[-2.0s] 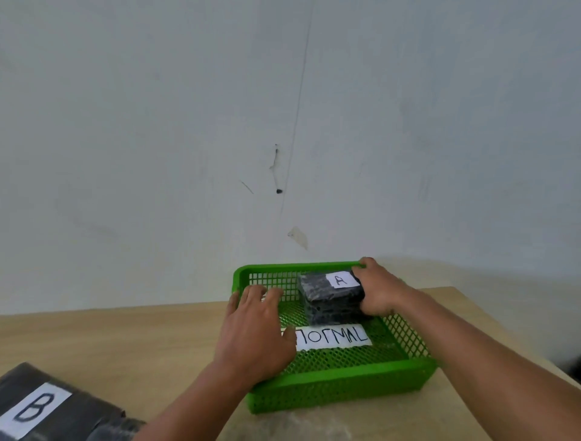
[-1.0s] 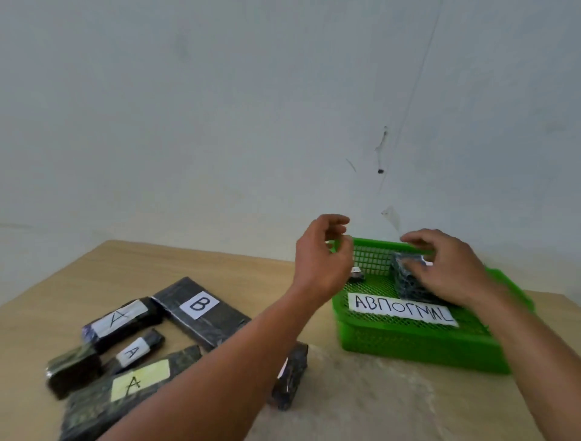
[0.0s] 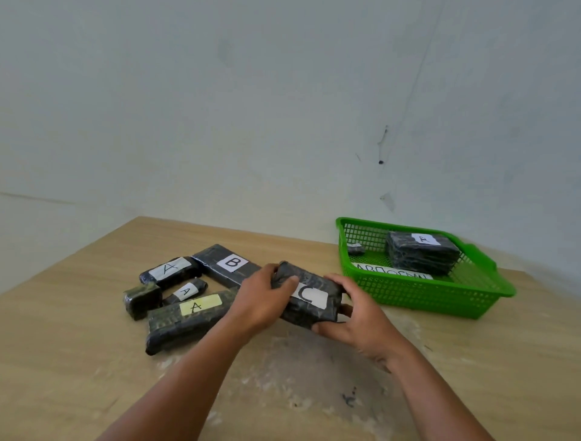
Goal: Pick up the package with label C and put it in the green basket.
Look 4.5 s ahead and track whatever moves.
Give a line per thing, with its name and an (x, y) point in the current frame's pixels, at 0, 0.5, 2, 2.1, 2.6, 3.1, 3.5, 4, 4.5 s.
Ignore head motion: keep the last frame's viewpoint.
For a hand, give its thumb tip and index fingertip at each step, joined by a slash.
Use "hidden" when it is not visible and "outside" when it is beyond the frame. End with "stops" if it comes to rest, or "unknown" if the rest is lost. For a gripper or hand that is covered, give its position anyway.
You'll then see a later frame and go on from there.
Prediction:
black package labeled C: (307, 296) (328, 309) (330, 311) (328, 311) (327, 306) (320, 302) (321, 301) (325, 295) (336, 305)
left hand: (295, 275)/(289, 271) (316, 297)/(319, 286) (326, 319)/(318, 289) (325, 318)/(318, 287) (326, 306)/(316, 274) (323, 297)/(306, 266) (325, 312)/(315, 272) (336, 324)/(314, 256) (328, 304)/(320, 280)
right hand: (311, 333)/(321, 281) (348, 304)/(336, 284) (344, 317)/(338, 284) (338, 321)/(336, 285) (336, 318)/(339, 281) (333, 322)/(333, 291) (329, 319)/(326, 289) (326, 316)/(331, 280) (352, 295)/(331, 292)

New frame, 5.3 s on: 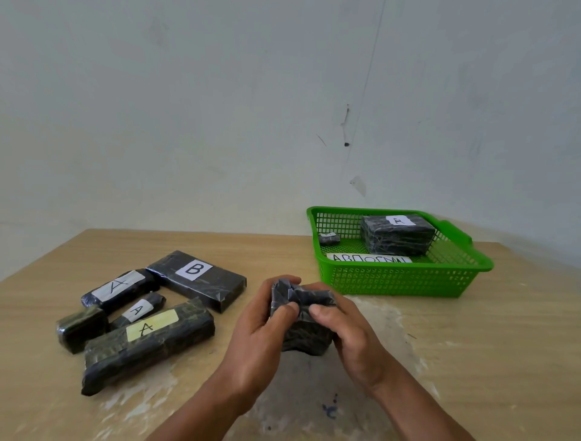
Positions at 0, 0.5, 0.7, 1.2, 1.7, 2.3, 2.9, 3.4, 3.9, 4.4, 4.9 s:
black package labeled C: (303, 316) (305, 319) (306, 318) (295, 298) (294, 296) (296, 296) (299, 317) (294, 322) (298, 318) (294, 310) (293, 302)
left hand: (293, 311)/(302, 289) (288, 309)/(303, 296) (292, 307)/(303, 293) (295, 301)/(290, 274) (304, 312)/(285, 273) (311, 325)/(288, 275) (288, 295)/(282, 264) (280, 292)/(277, 294) (282, 297)/(286, 280) (290, 309)/(282, 287) (283, 297)/(270, 291)
right hand: (312, 301)/(292, 296) (305, 303)/(291, 300) (310, 302)/(291, 295) (310, 308)/(312, 278) (309, 301)/(310, 289) (319, 286)/(304, 276) (305, 291)/(298, 286) (296, 310)/(297, 280) (308, 299)/(308, 283) (309, 299)/(311, 267) (307, 305)/(320, 275)

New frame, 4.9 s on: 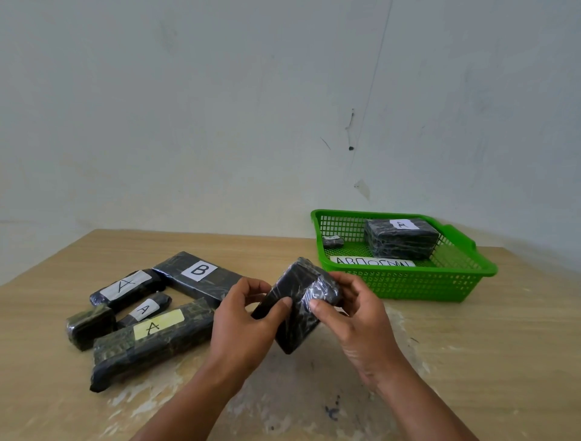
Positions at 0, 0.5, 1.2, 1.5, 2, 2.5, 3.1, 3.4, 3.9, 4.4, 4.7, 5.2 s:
black package labeled C: (297, 304) (300, 297) (293, 294) (297, 291) (299, 289) (301, 295) (303, 298) (301, 294) (299, 305) (295, 319) (292, 313) (301, 312)
left hand: (287, 299)/(274, 293) (292, 291)/(279, 297) (285, 296)/(287, 292) (266, 293)/(276, 289) (285, 289)/(277, 278) (284, 291)/(284, 284) (293, 298)/(288, 284) (295, 303)/(276, 268) (305, 316)/(282, 276) (309, 319)/(283, 283) (290, 295)/(268, 284) (290, 303)/(282, 281)
right hand: (311, 307)/(323, 277) (302, 316)/(311, 268) (306, 314)/(304, 273) (317, 306)/(319, 270) (319, 296)/(327, 259) (320, 291)/(321, 274) (323, 312)/(327, 289) (316, 298)/(328, 264) (322, 294)/(321, 290) (305, 297)/(313, 287) (309, 326)/(306, 290) (314, 298)/(315, 270)

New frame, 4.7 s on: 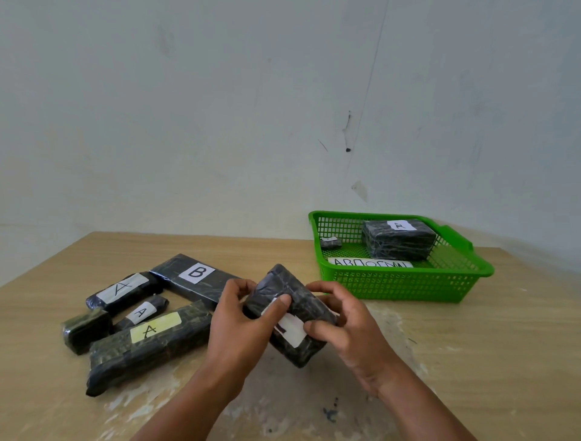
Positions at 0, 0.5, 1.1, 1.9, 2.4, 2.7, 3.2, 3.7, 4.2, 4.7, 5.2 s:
black package labeled C: (290, 315) (299, 314) (298, 312) (297, 301) (304, 300) (301, 301) (297, 298) (291, 296) (294, 294) (303, 296) (306, 292)
left hand: (288, 297)/(265, 286) (288, 305)/(279, 283) (287, 311)/(278, 282) (288, 313)/(268, 262) (279, 309)/(272, 261) (279, 309)/(275, 270) (276, 294)/(269, 262) (314, 315)/(278, 266) (280, 299)/(262, 260) (284, 314)/(277, 275) (289, 314)/(279, 272)
right hand: (306, 327)/(303, 292) (311, 299)/(313, 272) (311, 312)/(313, 269) (308, 319)/(319, 267) (317, 316)/(324, 267) (319, 316)/(320, 266) (319, 306)/(320, 262) (310, 308)/(309, 268) (327, 288)/(322, 263) (317, 304)/(323, 264) (309, 316)/(330, 264)

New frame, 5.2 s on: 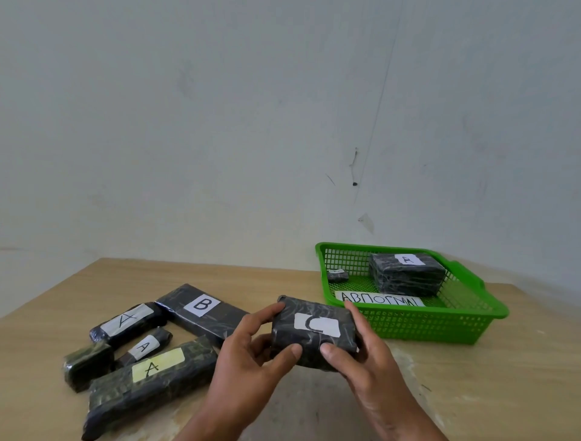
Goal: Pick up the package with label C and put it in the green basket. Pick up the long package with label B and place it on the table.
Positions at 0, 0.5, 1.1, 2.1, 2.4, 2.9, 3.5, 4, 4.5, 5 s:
black package labeled C: (314, 332) (315, 333) (312, 334) (422, 255) (430, 285) (430, 298) stops
long flat black package labeled B: (204, 313) (204, 313) (204, 313) (204, 313) (204, 313) (204, 313) (204, 313) (204, 313) (219, 319) (235, 308)
left hand: (296, 355)/(286, 309) (300, 361)/(290, 311) (312, 378)/(291, 308) (396, 259)/(382, 237) (391, 284)/(385, 263) (395, 290)/(388, 275) (392, 281)/(393, 283) (363, 264)/(357, 269) (205, 296)/(209, 290) (220, 295)/(220, 284)
right hand: (317, 358)/(338, 301) (307, 368)/(333, 303) (311, 374)/(328, 318) (438, 280)/(428, 240) (447, 304)/(434, 273) (451, 302)/(435, 284) (448, 302)/(440, 293) (387, 256)/(383, 251) (227, 337)/(237, 305) (249, 337)/(264, 301)

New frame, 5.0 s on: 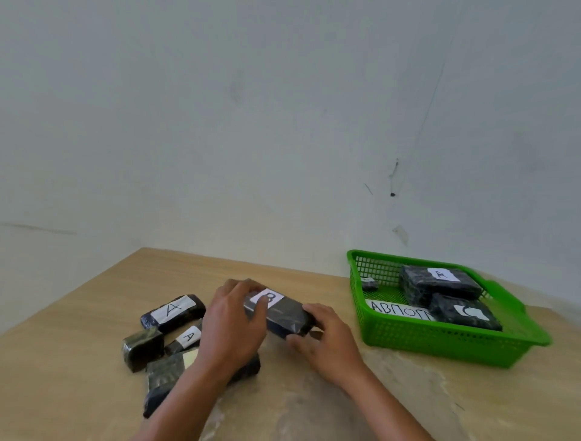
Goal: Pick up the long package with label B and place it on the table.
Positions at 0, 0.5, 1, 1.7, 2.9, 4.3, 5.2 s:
long flat black package labeled B: (271, 307) (341, 340) (347, 356) (354, 362) (342, 419) (362, 401) (356, 337)
left hand: (264, 296)/(263, 285) (305, 312)/(290, 302) (317, 350)/(314, 334) (316, 332)/(317, 339) (348, 350)/(351, 332) (365, 339)/(370, 314) (339, 340)/(319, 319)
right hand: (287, 338)/(300, 304) (405, 391)/(390, 337) (402, 356)/(404, 327) (406, 349)/(405, 326) (366, 364)/(367, 333) (382, 337)/(365, 314) (408, 334)/(417, 339)

